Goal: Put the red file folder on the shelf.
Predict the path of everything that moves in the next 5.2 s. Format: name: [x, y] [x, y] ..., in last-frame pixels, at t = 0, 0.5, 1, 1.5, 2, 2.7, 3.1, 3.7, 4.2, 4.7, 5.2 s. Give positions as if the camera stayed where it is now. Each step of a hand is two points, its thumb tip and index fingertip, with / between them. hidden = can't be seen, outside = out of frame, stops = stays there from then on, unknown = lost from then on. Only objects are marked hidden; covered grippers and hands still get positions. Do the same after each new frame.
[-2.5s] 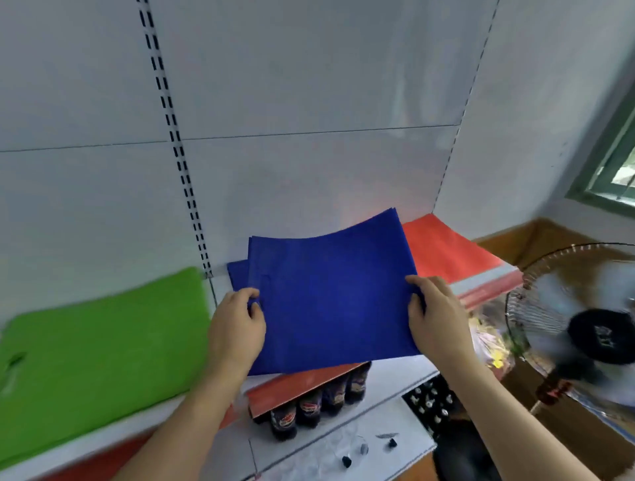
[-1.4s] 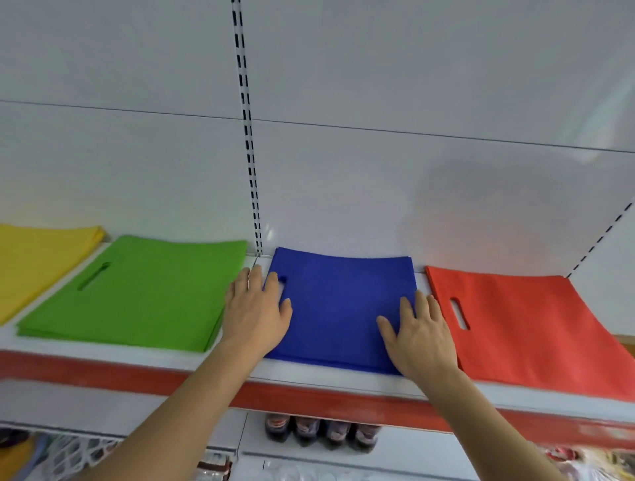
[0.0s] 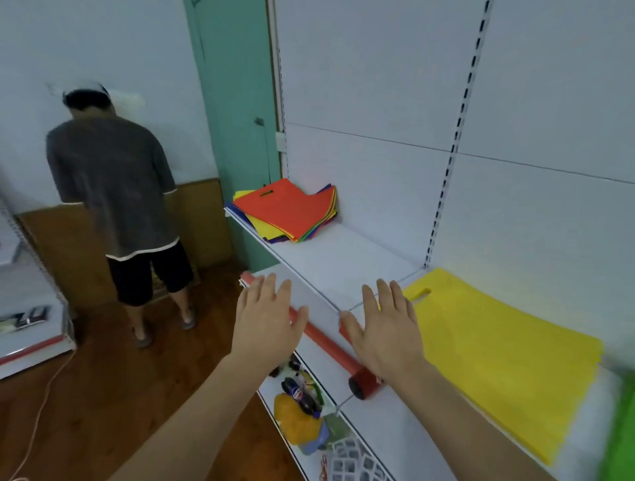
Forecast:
red file folder: [288, 207] [288, 207] [288, 207] [288, 207] [284, 209] [284, 204] [299, 202] [308, 187] [314, 187] [344, 247] outside
left hand: [305, 306]/[290, 283] [256, 245]/[251, 233] [265, 218]/[264, 208] [278, 217]/[277, 216] [271, 217]/[278, 212] [272, 217]/[279, 211] [273, 203]/[280, 195] [274, 173]/[276, 170] [275, 174]/[278, 177] [310, 204]/[312, 201] [382, 315]/[408, 303]
right hand: [348, 313]/[369, 291] [290, 253]/[311, 240] [286, 228]/[309, 223] [297, 221]/[322, 221] [289, 226]/[307, 224] [293, 179]/[295, 198] [312, 208]/[310, 211] [302, 192]/[312, 197] [307, 203]/[310, 197] [311, 285]/[318, 268] outside

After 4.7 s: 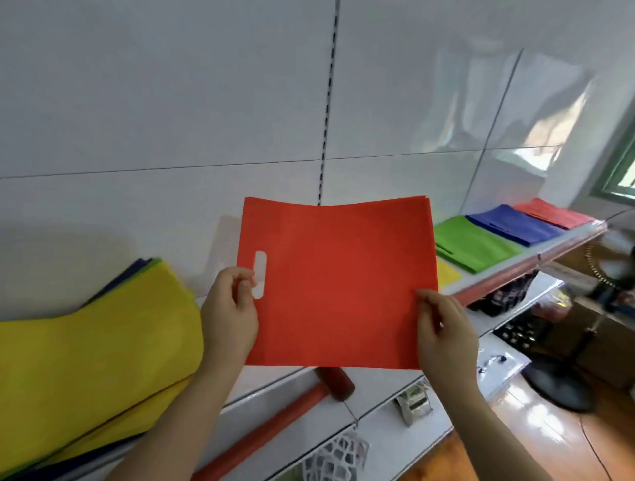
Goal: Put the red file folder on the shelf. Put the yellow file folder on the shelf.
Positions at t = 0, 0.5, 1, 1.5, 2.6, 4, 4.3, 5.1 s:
red file folder: [339, 284] [533, 292] [618, 276] [634, 259] [529, 227] [507, 227] [507, 227] hidden
left hand: [243, 285]/[251, 277] [463, 273]/[466, 253] [553, 248]/[555, 233] [586, 232]/[587, 221] [531, 213]/[524, 211] [546, 223]/[529, 219] [562, 242]/[543, 243] [522, 308]/[508, 319]
right hand: [426, 312]/[417, 296] outside outside outside [587, 209]/[578, 204] [560, 218]/[542, 209] [565, 237]/[539, 227] [506, 288]/[466, 276]

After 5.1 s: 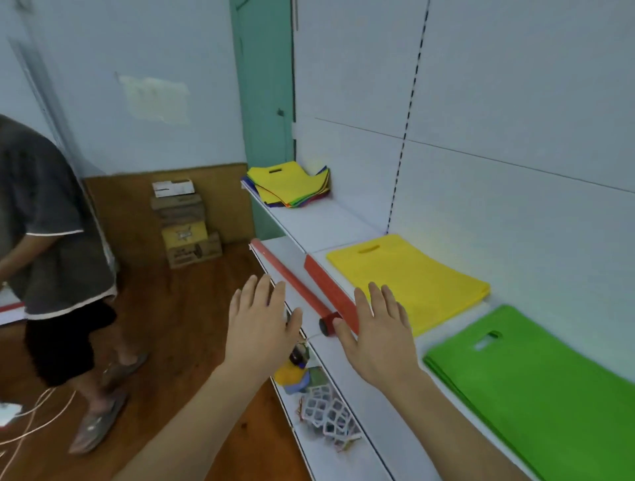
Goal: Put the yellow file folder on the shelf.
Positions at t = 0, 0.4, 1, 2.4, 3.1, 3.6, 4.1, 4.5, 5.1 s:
yellow file folder: [288, 182] [288, 182] [288, 182] [297, 192] [302, 194] [318, 177] [327, 178] [339, 207] [379, 313]
left hand: [298, 307]/[281, 283] [251, 253]/[242, 239] [247, 204]/[245, 196] [277, 191]/[280, 190] [277, 191]/[284, 189] [283, 162]/[287, 159] [281, 161]/[283, 162] [296, 170]/[301, 163] [321, 229]/[332, 225]
right hand: [339, 319]/[359, 293] [283, 258]/[302, 242] [269, 204]/[288, 200] [291, 194]/[303, 193] [294, 173]/[305, 185] [303, 169]/[304, 167] [300, 179]/[306, 181] [300, 202]/[304, 196] [307, 320]/[328, 304]

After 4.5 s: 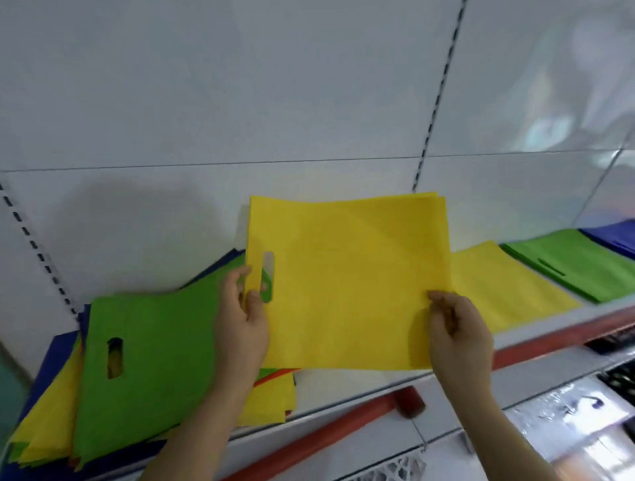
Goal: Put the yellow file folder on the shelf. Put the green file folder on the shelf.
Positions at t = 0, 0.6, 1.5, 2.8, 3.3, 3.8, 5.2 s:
yellow file folder: [349, 283] [551, 318] [462, 290] [452, 279] stops
green file folder: [159, 357] [159, 357] [159, 357] [159, 357] [159, 357] [159, 357] [193, 334]
left hand: [251, 293]/[252, 273] [480, 312]/[481, 294] [446, 298]/[430, 293] [409, 346]/[369, 335] [289, 414]/[232, 405] [200, 380]/[149, 376] [198, 375]/[159, 372]
right hand: [439, 314]/[430, 301] outside [533, 286]/[524, 275] [467, 319]/[450, 289] [352, 378]/[342, 334] [246, 351]/[251, 317] [248, 292]/[283, 284]

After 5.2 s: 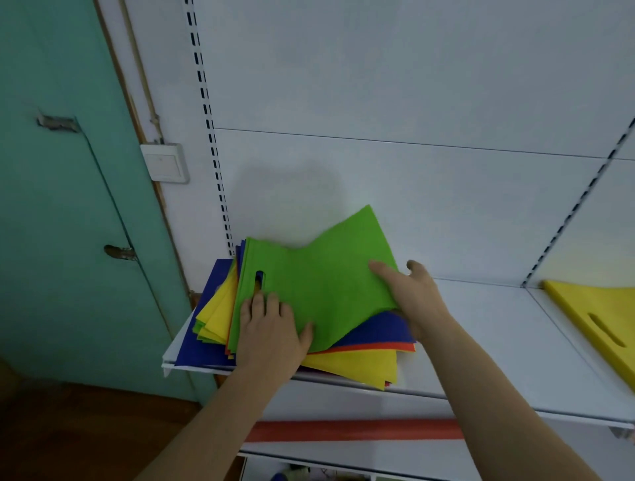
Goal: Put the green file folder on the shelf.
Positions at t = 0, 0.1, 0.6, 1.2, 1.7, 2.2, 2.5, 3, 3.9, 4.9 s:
green file folder: [317, 286] [317, 286] [335, 285] [375, 218] [378, 239] [413, 248] [497, 295] outside outside outside
left hand: [312, 322]/[281, 310] [311, 322]/[280, 309] [302, 309]/[283, 284] [284, 232]/[282, 231] [298, 241]/[302, 233] [316, 242]/[323, 250] [397, 266]/[401, 258] outside outside outside
right hand: [370, 264]/[399, 267] [367, 280]/[378, 281] [388, 279]/[393, 282] [444, 253]/[446, 249] [441, 273]/[444, 271] [497, 295]/[505, 290] [629, 377]/[631, 351] outside outside outside

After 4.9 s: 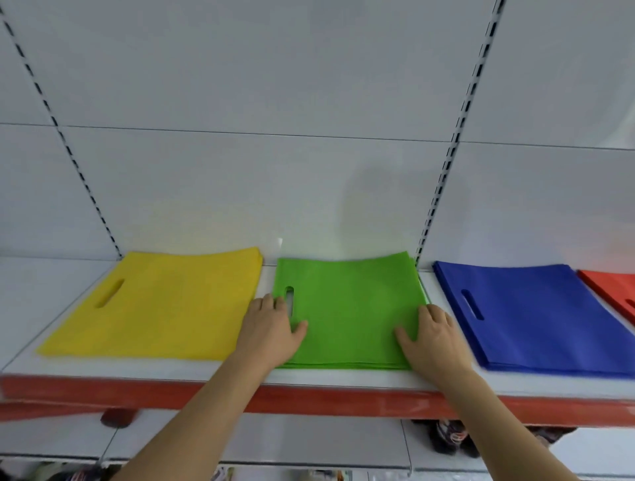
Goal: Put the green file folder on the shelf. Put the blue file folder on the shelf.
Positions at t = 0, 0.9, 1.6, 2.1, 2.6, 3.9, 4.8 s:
green file folder: [352, 312] [352, 290] [352, 290] hidden hidden hidden hidden
left hand: [306, 320]/[280, 300] [234, 328]/[207, 304] outside outside outside outside outside
right hand: [397, 328]/[419, 314] [304, 327]/[325, 293] outside/[6, 346] outside outside outside outside

